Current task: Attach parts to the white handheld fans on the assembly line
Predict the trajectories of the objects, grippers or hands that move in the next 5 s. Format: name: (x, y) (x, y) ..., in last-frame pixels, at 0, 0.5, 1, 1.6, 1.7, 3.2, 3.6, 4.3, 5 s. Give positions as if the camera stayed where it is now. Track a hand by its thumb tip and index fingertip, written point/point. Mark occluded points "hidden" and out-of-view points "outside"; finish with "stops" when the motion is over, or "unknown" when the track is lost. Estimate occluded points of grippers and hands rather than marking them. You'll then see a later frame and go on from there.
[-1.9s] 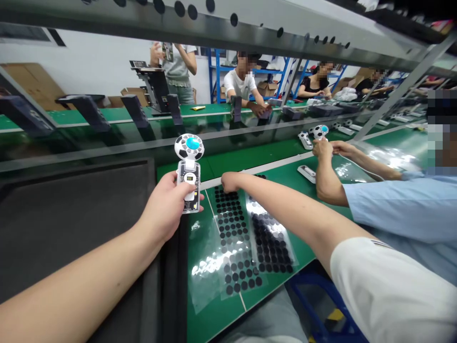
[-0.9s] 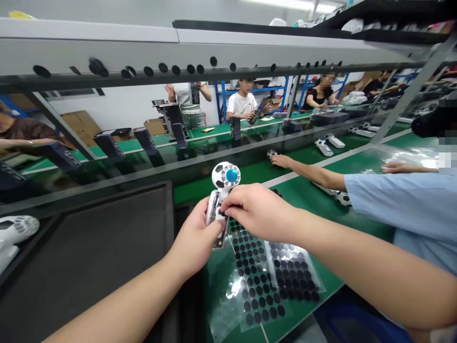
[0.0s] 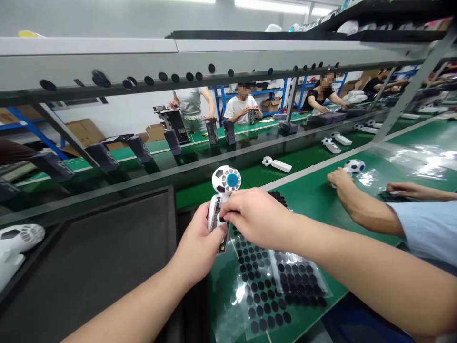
white soccer-ball handheld fan: (222, 207) (221, 207) (220, 208) (217, 205) (215, 206) (209, 202) (212, 202) (218, 202) (218, 205)
left hand: (225, 223)/(222, 205) (226, 222)/(222, 204) (226, 221)/(222, 205) (226, 221)/(222, 204) (224, 219)/(221, 204) (215, 215)/(206, 203) (219, 221)/(211, 205) (221, 219)/(212, 204) (225, 220)/(219, 204)
right hand: (231, 214)/(224, 226) (227, 213)/(221, 223) (225, 213)/(220, 220) (226, 214)/(223, 220) (225, 211)/(224, 210) (243, 231)/(254, 241) (239, 250)/(255, 260) (231, 208)/(246, 214) (232, 211)/(221, 218)

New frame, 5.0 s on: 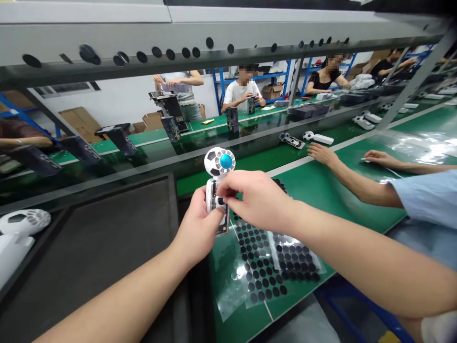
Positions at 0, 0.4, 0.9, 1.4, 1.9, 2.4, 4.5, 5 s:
white soccer-ball handheld fan: (218, 190) (217, 186) (207, 205) (192, 255) (183, 260) (152, 282) (237, 173) (237, 173)
left hand: (226, 204)/(219, 189) (228, 207)/(220, 188) (252, 305)/(213, 220) unknown

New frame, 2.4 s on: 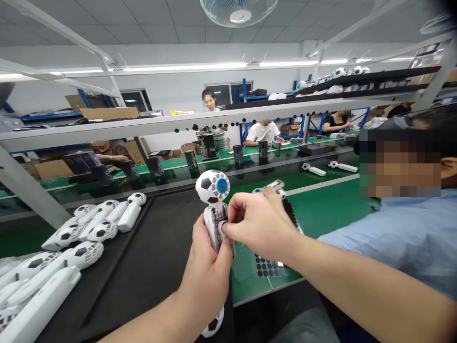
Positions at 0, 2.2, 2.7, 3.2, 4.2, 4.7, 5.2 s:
white soccer-ball handheld fan: (216, 214) (254, 179) stops
round black sticker: hidden hidden hidden hidden (256, 200) (248, 213) (248, 214)
right hand: (233, 230)/(233, 227) (247, 203)/(250, 203) (249, 208)/(252, 206) (250, 214)/(255, 214) (259, 199)/(256, 201) (253, 213)/(251, 216) (252, 213)/(250, 216)

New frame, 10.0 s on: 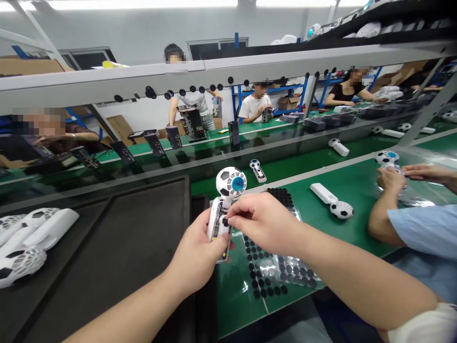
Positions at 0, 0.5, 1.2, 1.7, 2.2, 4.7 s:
white soccer-ball handheld fan: (224, 212) (224, 211) (223, 212) (222, 214) (221, 212) (263, 173)
left hand: (237, 232)/(228, 219) (233, 233)/(228, 215) (232, 233)/(227, 217) (233, 234)/(228, 218) (229, 235)/(227, 217) (133, 209)/(110, 181)
right hand: (235, 219)/(229, 228) (233, 217)/(225, 226) (233, 218)/(228, 228) (231, 220)/(225, 228) (227, 219)/(228, 224) (235, 203)/(238, 199)

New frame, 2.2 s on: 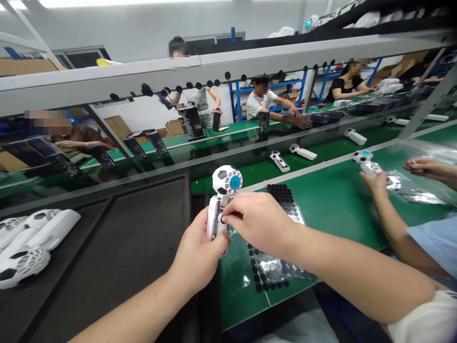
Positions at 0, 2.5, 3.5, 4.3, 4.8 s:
white soccer-ball handheld fan: (221, 208) (288, 157) stops
white soccer-ball handheld fan: hidden (112, 243) (217, 221) (210, 224) (207, 225)
round black sticker: hidden hidden (218, 231) (211, 234) (208, 235)
left hand: (229, 230)/(227, 213) (133, 207)/(109, 181) (221, 237)/(217, 218) (218, 240)/(212, 218) (216, 240)/(210, 220)
right hand: (227, 215)/(228, 220) (235, 200)/(238, 196) (230, 226)/(224, 238) (222, 230)/(214, 241) (217, 231)/(216, 245)

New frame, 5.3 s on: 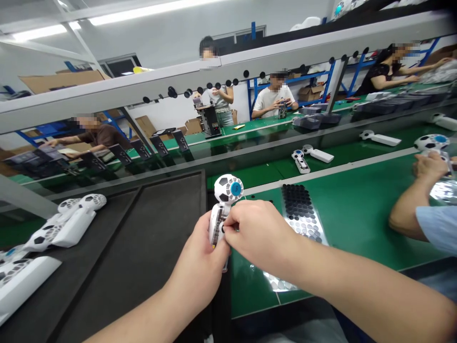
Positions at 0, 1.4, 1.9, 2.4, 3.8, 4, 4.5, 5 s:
white soccer-ball handheld fan: (223, 218) (245, 167) (291, 168) stops
white soccer-ball handheld fan: hidden hidden hidden hidden (200, 247) (209, 252) (211, 249) (211, 248)
round black sticker: hidden hidden hidden hidden (217, 243) (213, 252) (213, 263) (214, 261)
right hand: (232, 225)/(233, 236) (250, 173)/(253, 172) (252, 205)/(254, 202) (253, 206)/(256, 204) (225, 237)/(217, 249) (221, 248)/(216, 264) (223, 256)/(218, 275) (223, 258)/(219, 273)

